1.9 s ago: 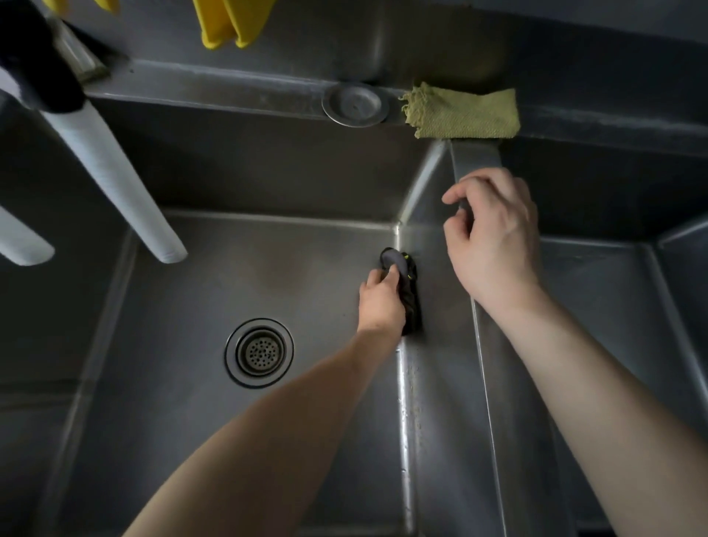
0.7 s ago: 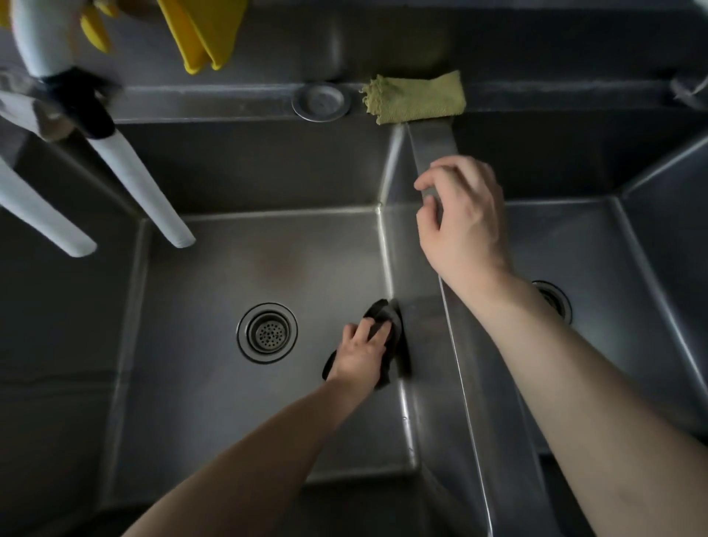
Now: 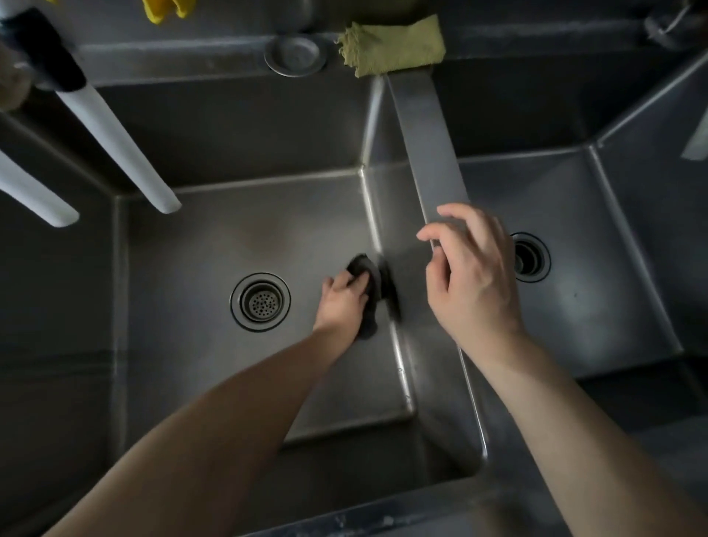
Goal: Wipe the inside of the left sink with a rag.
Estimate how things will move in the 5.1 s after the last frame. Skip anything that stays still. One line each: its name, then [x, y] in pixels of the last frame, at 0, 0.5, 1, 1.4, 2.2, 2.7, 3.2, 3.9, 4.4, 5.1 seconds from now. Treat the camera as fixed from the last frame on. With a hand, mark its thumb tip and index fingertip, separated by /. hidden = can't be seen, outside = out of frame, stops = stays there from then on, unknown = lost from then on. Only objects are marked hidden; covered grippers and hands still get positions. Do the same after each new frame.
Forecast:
dark gray rag: [365, 290] [387, 335] [400, 287] [407, 385] [417, 343] [406, 384] [401, 400] [393, 391] [358, 400] [386, 393]
left hand: [362, 292]/[366, 273] [384, 341]/[388, 315] [391, 261]/[384, 259] [404, 353]/[398, 352] [411, 307]/[399, 299] [409, 384]/[402, 352] [390, 411]/[405, 394] [385, 418]/[401, 402] [341, 423]/[371, 413] [364, 425]/[399, 401]
right hand: [449, 256]/[433, 237] [458, 275]/[444, 265] [453, 272]/[442, 261] [452, 275]/[440, 264] [455, 272]/[439, 260] [456, 274]/[440, 263] [456, 280]/[442, 269] stops

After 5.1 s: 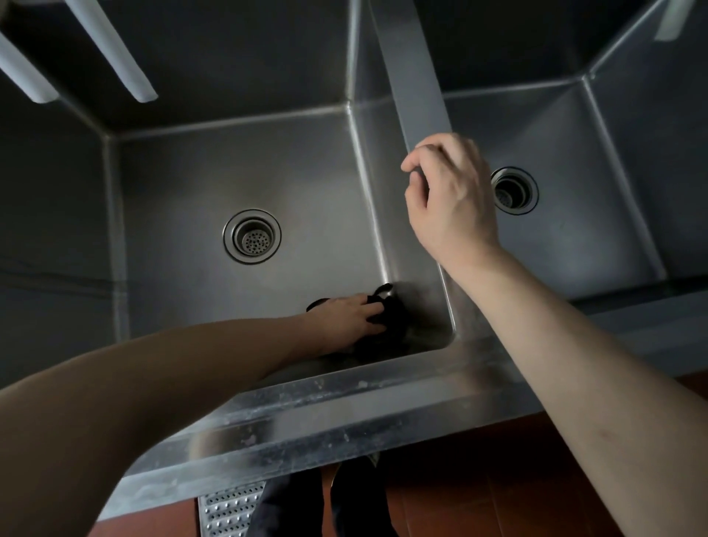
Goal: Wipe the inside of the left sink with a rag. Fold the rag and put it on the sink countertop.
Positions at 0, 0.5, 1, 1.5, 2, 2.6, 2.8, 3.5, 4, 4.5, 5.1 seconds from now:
dark gray rag: [374, 316] [297, 333] [280, 294] [249, 306] [234, 279] [282, 321] [297, 259] [256, 247] [127, 182] hidden hidden
left hand: [353, 343]/[386, 322] [284, 345]/[310, 343] [248, 302]/[276, 283] [188, 294]/[203, 283] [134, 308]/[151, 293] [154, 307]/[167, 300] [157, 305]/[171, 297] [130, 274]/[156, 261] outside unknown
right hand: [426, 178]/[415, 171] [425, 182]/[406, 174] [306, 250]/[291, 247] [267, 316]/[236, 302] [245, 288]/[222, 267] [300, 318]/[266, 318] [314, 269]/[285, 246] [243, 251]/[252, 197] [49, 132]/outside unknown

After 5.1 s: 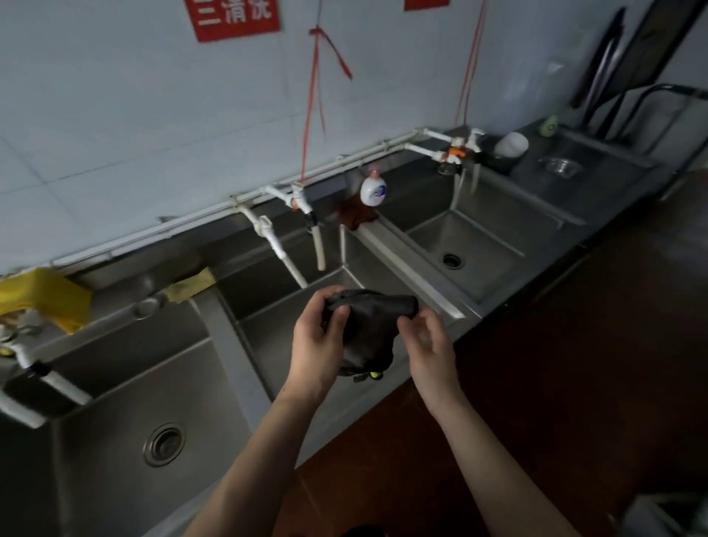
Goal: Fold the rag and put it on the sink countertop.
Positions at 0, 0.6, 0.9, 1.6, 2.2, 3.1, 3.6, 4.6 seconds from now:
dark gray rag: [367, 330] [513, 253] [573, 223] [638, 185] [639, 158] [590, 174] [575, 199] [572, 210]
left hand: [344, 306]/[350, 291] [522, 215]/[537, 206] [590, 174]/[597, 172] [662, 146]/[662, 139] [637, 153]/[630, 156] [604, 162]/[585, 167] [594, 186]/[563, 183] [585, 204]/[574, 201]
right hand: [401, 317]/[398, 310] [551, 248]/[557, 233] [613, 208]/[617, 206] [668, 156]/[667, 162] [675, 116]/[669, 118] [608, 141]/[603, 144] [594, 177]/[584, 176] [599, 196]/[598, 194]

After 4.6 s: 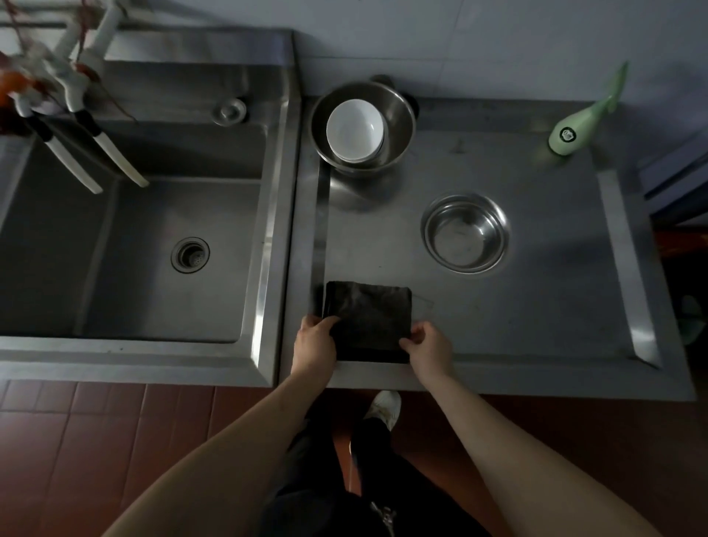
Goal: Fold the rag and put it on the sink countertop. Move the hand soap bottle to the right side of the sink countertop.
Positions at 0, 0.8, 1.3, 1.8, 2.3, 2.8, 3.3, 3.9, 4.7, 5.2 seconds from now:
white hand soap bottle with pink pump: [18, 84] [18, 84] [18, 84] [18, 84] [18, 84] [18, 84] [18, 84] [15, 81] [23, 106] outside
left hand: [324, 337]/[334, 316] [342, 335]/[343, 294] [305, 309]/[303, 299] [93, 334]/[106, 316] outside outside outside outside outside outside
right hand: [400, 339]/[410, 335] [390, 339]/[396, 298] [359, 319]/[360, 299] [182, 310]/[182, 300] outside outside outside outside outside outside

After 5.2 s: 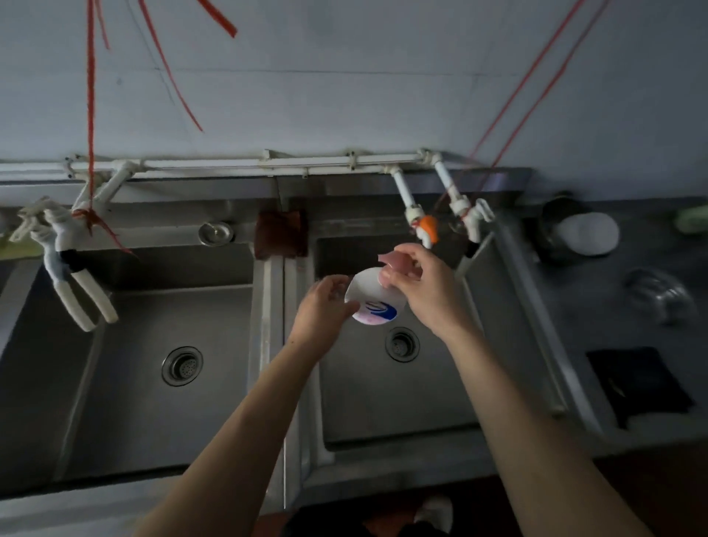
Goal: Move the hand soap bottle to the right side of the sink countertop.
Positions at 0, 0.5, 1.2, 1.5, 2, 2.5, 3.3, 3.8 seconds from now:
white hand soap bottle with pink pump: [376, 296] [600, 419] outside outside outside outside [646, 224] [645, 223]
left hand: [359, 303]/[349, 279] [649, 457]/[638, 407] outside outside outside outside [668, 219]/[660, 207] [669, 220]/[660, 207]
right hand: [386, 274]/[392, 255] [704, 426]/[705, 393] outside outside outside outside [678, 224]/[677, 211] [677, 222]/[677, 208]

